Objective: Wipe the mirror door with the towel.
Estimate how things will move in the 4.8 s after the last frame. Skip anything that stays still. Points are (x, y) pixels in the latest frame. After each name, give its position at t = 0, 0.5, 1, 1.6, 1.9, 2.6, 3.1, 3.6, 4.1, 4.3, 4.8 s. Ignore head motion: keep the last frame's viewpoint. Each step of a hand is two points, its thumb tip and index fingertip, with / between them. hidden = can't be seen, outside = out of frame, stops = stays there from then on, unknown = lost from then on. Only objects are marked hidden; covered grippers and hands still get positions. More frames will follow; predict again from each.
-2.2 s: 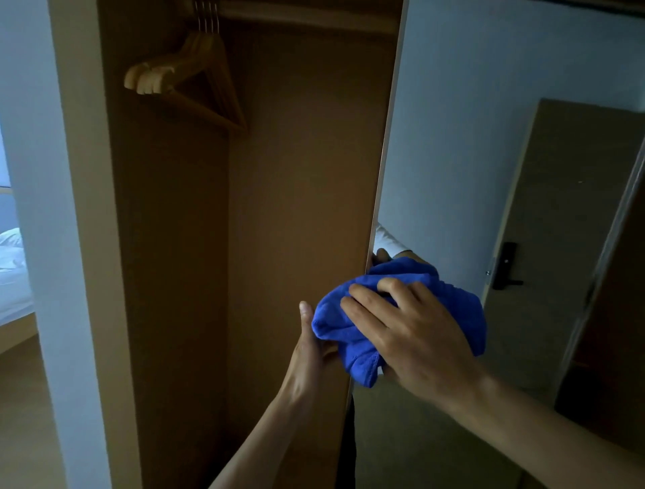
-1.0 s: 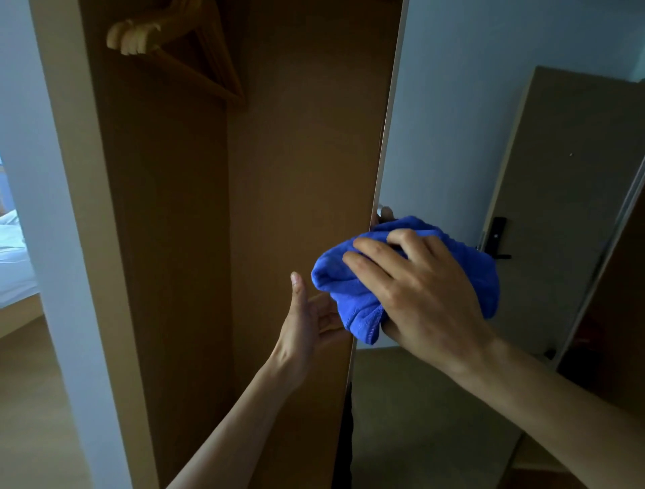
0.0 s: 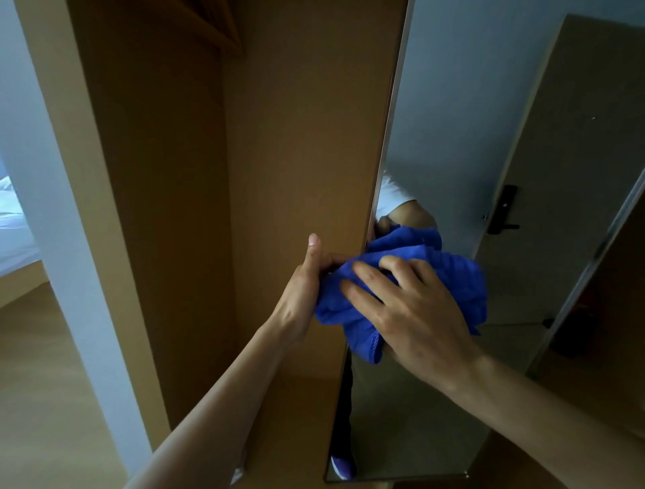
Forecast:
blue towel: (398, 294) (382, 334) (378, 338) (386, 318) (376, 340) (377, 364) (361, 420) (372, 402) (353, 454) (357, 451) (355, 464)
framed mirror door: (489, 181) (470, 197) (459, 206) (458, 200) (454, 203) (457, 212) (446, 227) (445, 233) (424, 250) (429, 250) (423, 276)
left hand: (315, 232)/(361, 264) (320, 242)/(358, 267) (320, 243)/(357, 269) (319, 258)/(355, 280) (320, 258)/(354, 284) (324, 287)/(355, 307) (319, 298)/(348, 320) (317, 318)/(348, 340) (318, 336)/(344, 355) (314, 346)/(342, 365) (314, 362)/(339, 386)
right hand: (374, 299)/(356, 278) (360, 355)/(343, 327) (354, 354)/(341, 330) (354, 326)/(340, 306) (349, 355)/(338, 330) (350, 381)/(337, 354) (349, 444)/(333, 418) (346, 423)/(334, 386) outside/(330, 457) (348, 487)/(329, 451) outside/(327, 462)

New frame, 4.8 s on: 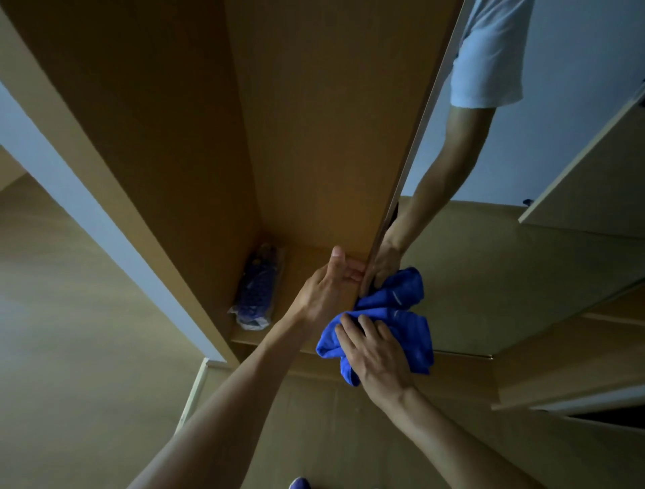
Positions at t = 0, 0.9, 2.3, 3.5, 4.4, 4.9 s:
blue towel: (377, 341) (370, 354) (344, 376) (373, 364) (418, 365) (446, 367)
framed mirror door: (529, 121) (491, 186) (480, 202) (471, 201) (464, 191) (462, 192)
left hand: (338, 240)/(368, 269) (347, 269)/(369, 280) (353, 299)/(357, 290) (364, 313)/(361, 287) (388, 330)/(356, 288) (396, 330)/(356, 286)
right hand: (364, 367)/(347, 336) (348, 372)/(338, 344) (353, 357)/(345, 360) (381, 357)/(381, 350) (429, 361)/(426, 349) (456, 362)/(454, 351)

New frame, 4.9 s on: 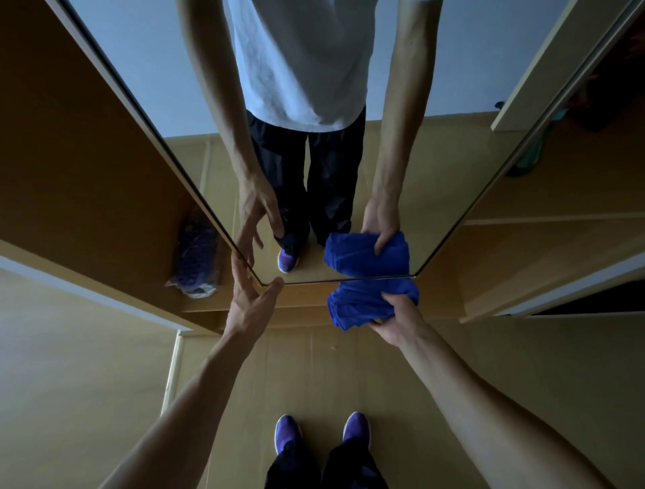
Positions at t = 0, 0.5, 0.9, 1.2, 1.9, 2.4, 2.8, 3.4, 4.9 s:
blue towel: (368, 301) (406, 300) (426, 304) (432, 302) (444, 304) (443, 311) (432, 322) (448, 311) (604, 252)
framed mirror door: (333, 101) (331, 93) (321, 80) (319, 61) (321, 3) (329, 6) (325, 9) outside outside
left hand: (284, 278)/(238, 239) (285, 281)/(238, 244) (291, 287)/(242, 262) (357, 321)/(343, 285) (497, 238)/(508, 207) (460, 249)/(467, 217) (462, 261)/(463, 244) (484, 240)/(489, 212) outside
right hand: (376, 295)/(376, 285) (414, 295)/(409, 286) (426, 295)/(428, 288) (430, 294)/(435, 281) (445, 291)/(445, 273) (442, 299)/(445, 283) (439, 313)/(437, 303) (454, 302)/(457, 309) outside

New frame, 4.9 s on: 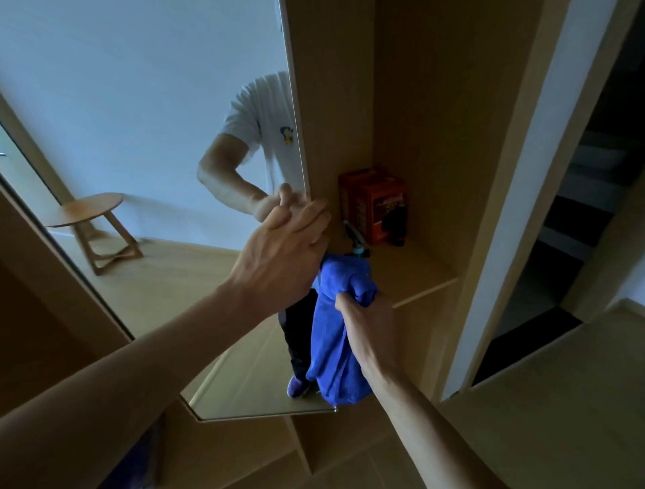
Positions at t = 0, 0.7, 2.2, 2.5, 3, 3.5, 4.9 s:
blue towel: (340, 328) (334, 319) (325, 222) (317, 206) (308, 131) (302, 85) outside
framed mirror door: (176, 161) (166, 152) (143, 148) (148, 150) (158, 155) (159, 152) (146, 100)
left hand: (317, 252)/(309, 245) (303, 210)/(311, 201) (265, 31)/(276, 45) (264, 10)/(270, 31) outside outside outside
right hand: (343, 302)/(353, 311) (337, 285)/(350, 300) (326, 184)/(329, 198) (320, 169)/(328, 177) (313, 90)/(331, 109) (301, 25)/(323, 44) outside

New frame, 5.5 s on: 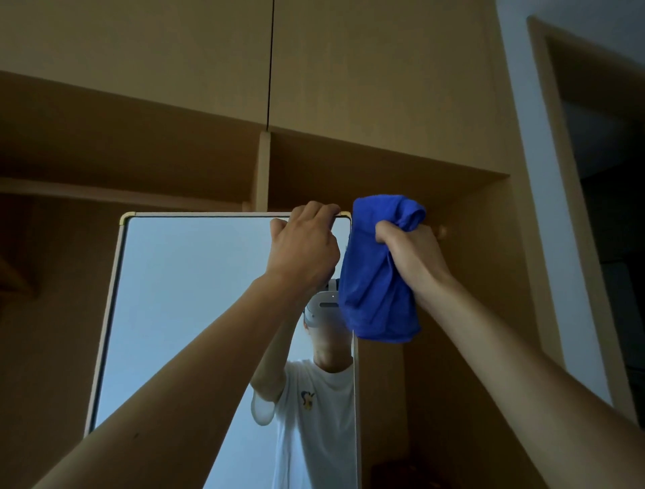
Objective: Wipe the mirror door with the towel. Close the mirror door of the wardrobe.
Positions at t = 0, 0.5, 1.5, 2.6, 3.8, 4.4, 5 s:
blue towel: (379, 267) (383, 260) (311, 227) (155, 237) (313, 292) (360, 359) (384, 447)
framed mirror door: (227, 383) (228, 378) (215, 363) (183, 382) (207, 403) (219, 441) outside
left hand: (324, 226)/(334, 201) (322, 227)/(335, 203) (228, 213)/(243, 202) (91, 135)/(147, 190) (127, 175)/(154, 201) (291, 283)/(296, 258) (354, 349)/(371, 333)
right hand: (376, 235)/(399, 240) (371, 226)/(387, 234) (296, 210)/(304, 211) (132, 222)/(159, 201) (307, 265)/(318, 262) (353, 333)/(369, 342) (358, 404)/(372, 411)

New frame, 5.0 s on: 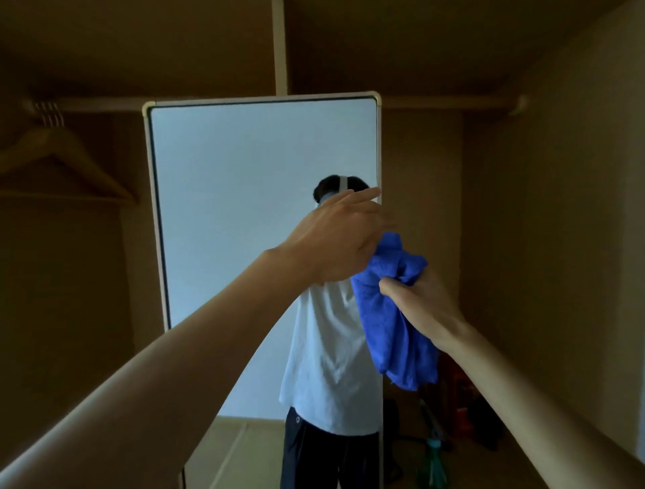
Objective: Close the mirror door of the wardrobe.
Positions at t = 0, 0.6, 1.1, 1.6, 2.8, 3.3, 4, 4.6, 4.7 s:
blue towel: (397, 311) (383, 343) (321, 378) (211, 399) (257, 398) (264, 374) (272, 371) (278, 414) (278, 423)
framed mirror door: (272, 333) (272, 361) (234, 382) (200, 370) (239, 326) (251, 314) (257, 314) (258, 324) (258, 326)
left hand: (371, 228)/(394, 215) (362, 234)/(380, 229) (311, 235)/(330, 232) (204, 249)/(236, 231) (243, 280)/(240, 273) (252, 273)/(248, 272) (257, 277)/(252, 276) (244, 341)/(255, 340) (246, 358)/(251, 341)
right hand: (379, 278)/(387, 282) (374, 300)/(394, 316) (320, 331)/(339, 353) (208, 334)/(199, 330) (251, 359)/(260, 351) (252, 339)/(250, 327) (259, 340)/(270, 339) (272, 388)/(270, 385) (271, 393)/(270, 397)

